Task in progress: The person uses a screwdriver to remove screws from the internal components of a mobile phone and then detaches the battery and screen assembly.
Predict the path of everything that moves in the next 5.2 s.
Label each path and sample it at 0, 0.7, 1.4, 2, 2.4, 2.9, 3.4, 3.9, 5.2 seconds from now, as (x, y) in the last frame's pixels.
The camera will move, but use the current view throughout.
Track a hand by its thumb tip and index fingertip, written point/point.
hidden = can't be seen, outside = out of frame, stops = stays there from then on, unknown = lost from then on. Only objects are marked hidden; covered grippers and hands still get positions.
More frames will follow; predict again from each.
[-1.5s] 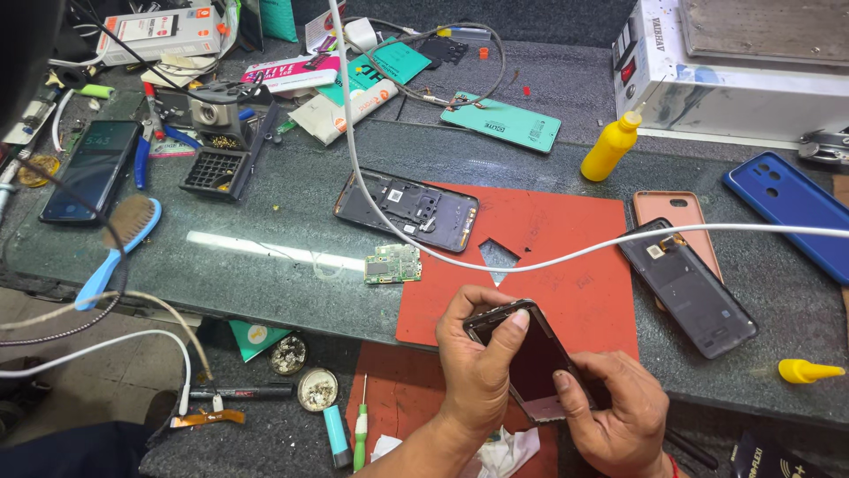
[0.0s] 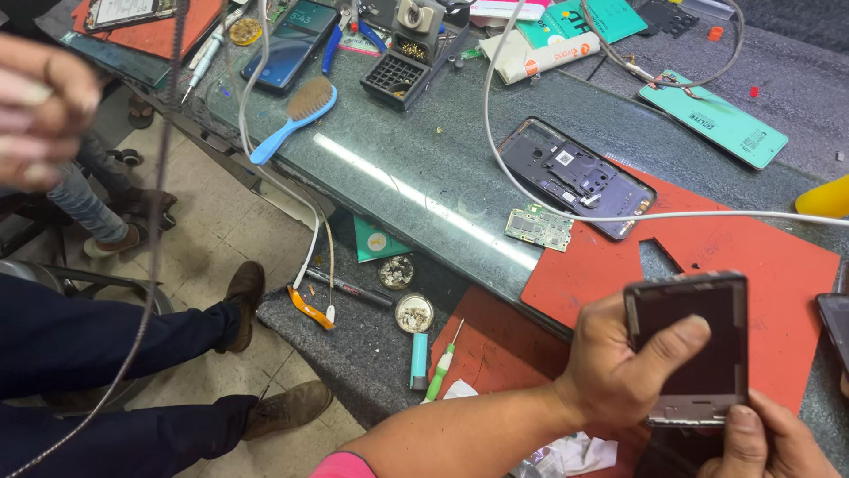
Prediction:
black phone screen assembly: (687, 349) (683, 350) (698, 366) (697, 368) (695, 372) (685, 363) (692, 362) (693, 360) (683, 355)
left hand: (704, 333)/(702, 340) (687, 314)/(681, 341) (696, 324)/(688, 356) (701, 325)/(683, 360) (697, 328)/(687, 349) (691, 321)/(667, 355) (692, 319)/(685, 349) (689, 317)/(687, 342) (690, 313)/(679, 348)
right hand: (747, 418)/(747, 398) (736, 417)/(738, 403) (720, 407)/(714, 421) (715, 409)/(713, 426) (714, 421)/(714, 410) (701, 416)/(706, 406) (703, 414)/(709, 409) (705, 413)/(710, 411) (702, 400)/(701, 401)

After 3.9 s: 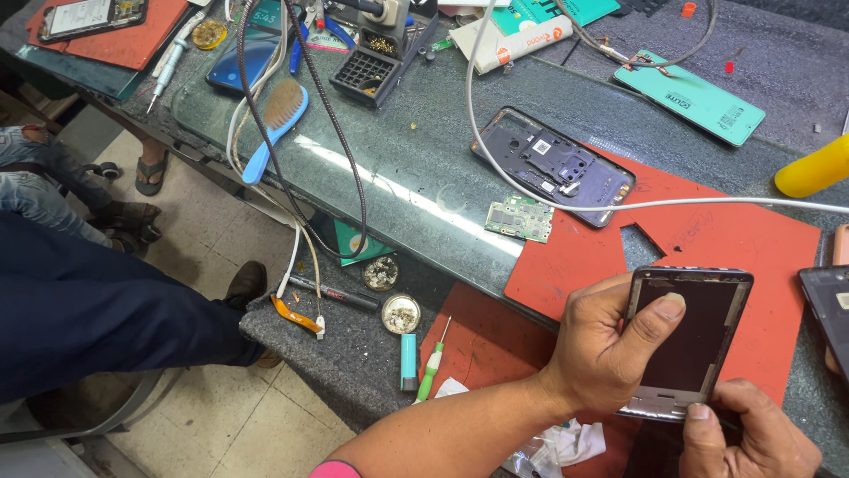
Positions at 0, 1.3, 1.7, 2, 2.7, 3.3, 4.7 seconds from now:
black phone screen assembly: (683, 343) (675, 338) (673, 340) (665, 337) (632, 309) (693, 381) outside
left hand: (674, 298)/(675, 325) (674, 295)/(666, 331) (676, 294)/(659, 338) (662, 293)/(665, 321) (617, 279)/(632, 307) (711, 363)/(712, 359) outside
right hand: (699, 396)/(704, 393) (699, 383)/(698, 384) (695, 390)/(701, 384) (689, 394)/(694, 378) (701, 380)/(697, 368) (741, 376)/(732, 383) outside

